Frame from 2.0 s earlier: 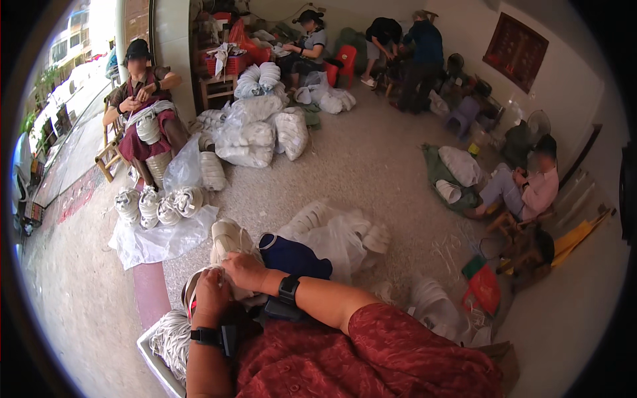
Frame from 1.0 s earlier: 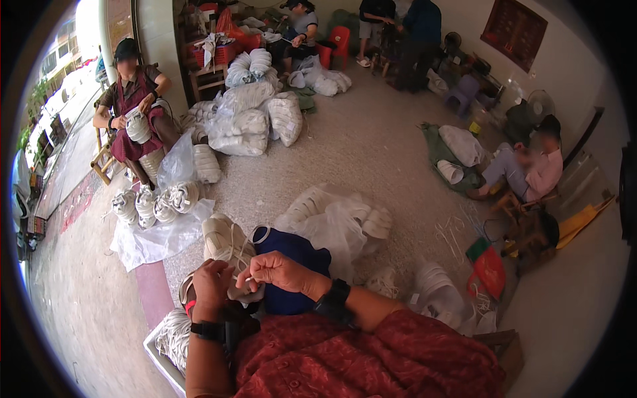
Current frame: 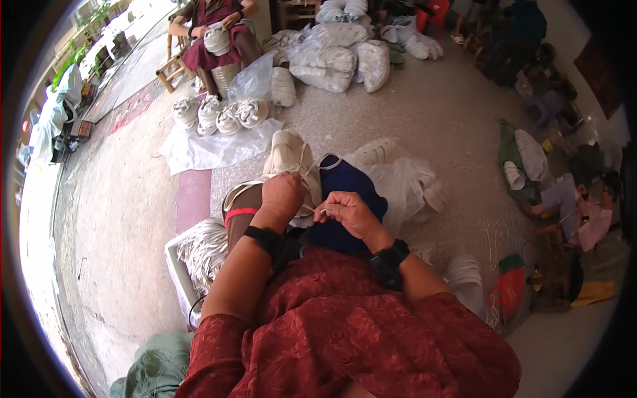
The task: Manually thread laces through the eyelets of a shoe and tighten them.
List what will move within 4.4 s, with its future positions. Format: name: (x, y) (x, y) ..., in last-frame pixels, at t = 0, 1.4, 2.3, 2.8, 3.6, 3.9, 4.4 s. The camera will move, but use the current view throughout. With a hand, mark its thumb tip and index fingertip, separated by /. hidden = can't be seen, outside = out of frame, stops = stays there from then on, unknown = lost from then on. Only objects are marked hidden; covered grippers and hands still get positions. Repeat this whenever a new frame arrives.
white shoelace: (304, 179) (285, 185) stops
cream sneaker upper: (293, 167) (289, 182) stops
left hand: (296, 186)/(292, 187) (240, 206)/(234, 199) (262, 183)/(262, 189) (263, 184)/(263, 192) (263, 184)/(265, 190) (263, 183)/(259, 191) (203, 202)/(197, 207)
right hand: (326, 206)/(325, 213) (332, 188)/(328, 174) (315, 183)/(317, 185) (305, 156)/(302, 151) (313, 166)/(317, 167) (314, 175)/(323, 180) (378, 164)/(387, 162)

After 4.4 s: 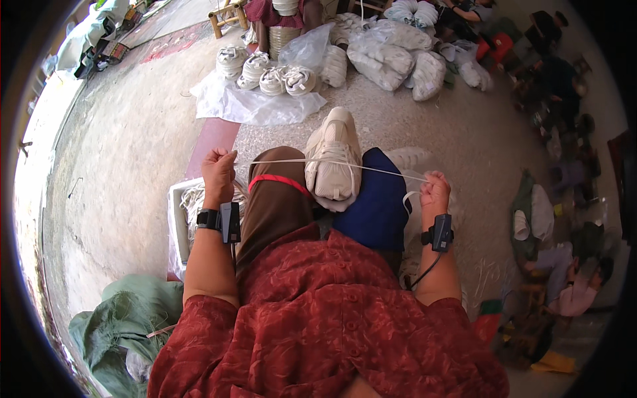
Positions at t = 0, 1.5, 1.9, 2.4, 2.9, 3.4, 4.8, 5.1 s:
white shoelace: (331, 159) (312, 160) (333, 163) (332, 156) (322, 150) stops
left hand: (238, 151)/(230, 154) (205, 189)/(202, 190) (221, 190)/(220, 198) (310, 161)/(308, 163) (297, 158)/(293, 164) (295, 158)/(292, 162) (312, 160)/(311, 158) (315, 160)/(313, 158)
right hand: (421, 172)/(430, 173) (443, 269)/(443, 270) (395, 217)/(398, 219) (355, 162)/(363, 163) (333, 158)/(337, 159) (333, 170)/(335, 168) (330, 167)/(326, 157) (330, 167)/(326, 158)

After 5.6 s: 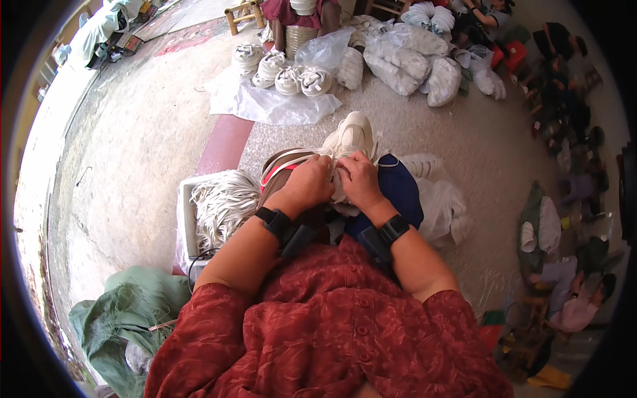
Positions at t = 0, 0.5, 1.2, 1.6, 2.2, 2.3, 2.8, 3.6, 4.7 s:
white shoelace: (335, 153) (328, 158) (332, 167) (360, 162) (362, 170) (360, 168) (303, 181) (361, 167) (367, 168)
cream sneaker upper: (350, 151) (352, 149) (356, 152) (359, 155) (376, 162) (376, 162) (358, 154) (357, 165) (352, 161)
left hand: (331, 174)/(328, 167) (325, 170)/(325, 164) (322, 171)/(320, 169) (352, 180)/(343, 177) (325, 189)/(332, 168) (371, 211)/(376, 193) (270, 196)/(276, 186) (268, 167)/(270, 166) (338, 178)/(337, 176)
right hand: (341, 169)/(340, 165) (333, 170)/(335, 168) (361, 174)/(358, 180) (401, 190)/(397, 199) (415, 199)/(415, 205) (396, 201)/(398, 205) (323, 171)/(323, 169) (508, 155)/(499, 147) (456, 188)/(454, 188)

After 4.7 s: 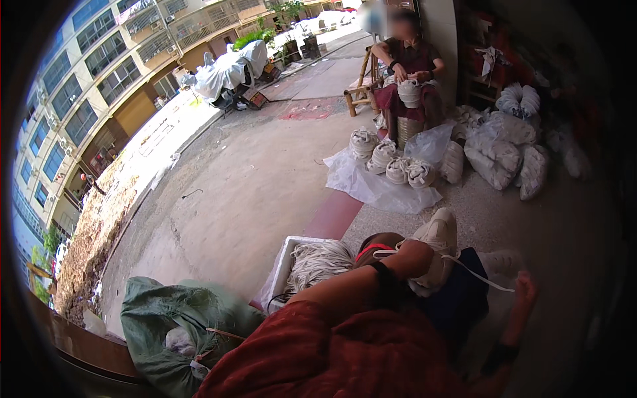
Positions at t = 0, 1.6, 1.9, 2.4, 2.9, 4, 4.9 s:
white shoelace: (446, 257) (441, 253) (433, 249) (430, 248) (428, 248) (428, 246) (424, 250)
left hand: (421, 263)/(421, 261) (434, 257)/(434, 256) (419, 268)/(423, 257) (417, 264)/(412, 263) (418, 268)/(413, 268) (422, 243)/(421, 233) (398, 273)/(401, 271)
right hand: (521, 281)/(519, 281) (449, 267)/(450, 269) (436, 263)/(439, 266) (440, 264)/(440, 264) (440, 264)/(440, 265) (435, 262)/(436, 255) (432, 262)/(434, 254)

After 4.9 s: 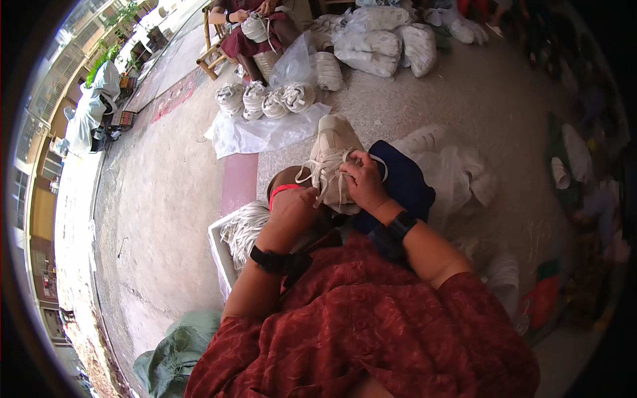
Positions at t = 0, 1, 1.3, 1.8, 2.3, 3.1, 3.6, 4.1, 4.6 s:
white shoelace: (328, 169) (329, 170) (330, 170) (336, 173) (337, 170) (336, 172) (337, 172) stops
left hand: (314, 208)/(316, 204) (305, 186)/(307, 178) (319, 169)/(320, 175) (191, 210)/(195, 215) (306, 171)/(304, 172) (310, 165)/(314, 168) (314, 162)/(320, 168) (315, 173)/(314, 168) (292, 193)/(286, 198)
right hand: (345, 176)/(342, 168) (341, 182)/(337, 174) (341, 175)/(340, 177) (471, 173)/(471, 178) (361, 171)/(361, 159) (355, 168)/(360, 168) (367, 169)/(369, 167) (409, 156)/(415, 153) (423, 168)/(427, 165)

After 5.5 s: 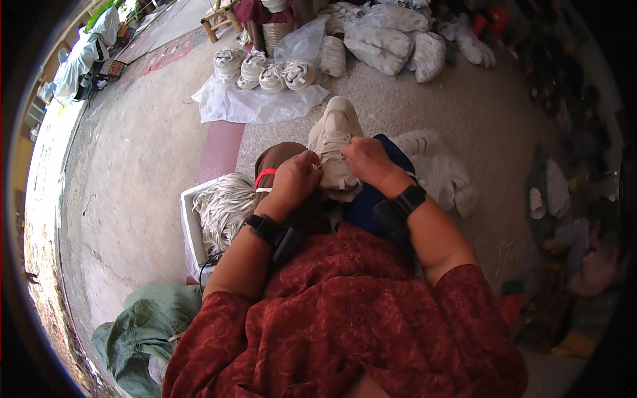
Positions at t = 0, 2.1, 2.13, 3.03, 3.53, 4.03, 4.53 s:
left hand: (319, 171)/(315, 162) (328, 157)/(327, 156) (330, 157)/(327, 156) (324, 155)/(324, 149) (331, 161)/(325, 159) (328, 152)/(320, 152) (320, 176)/(308, 166)
right hand: (349, 154)/(349, 155) (354, 163)/(362, 162) (354, 163)/(362, 162) (355, 162)/(359, 160) (353, 158)/(359, 159) (375, 160)/(378, 161) (400, 177)/(404, 180)

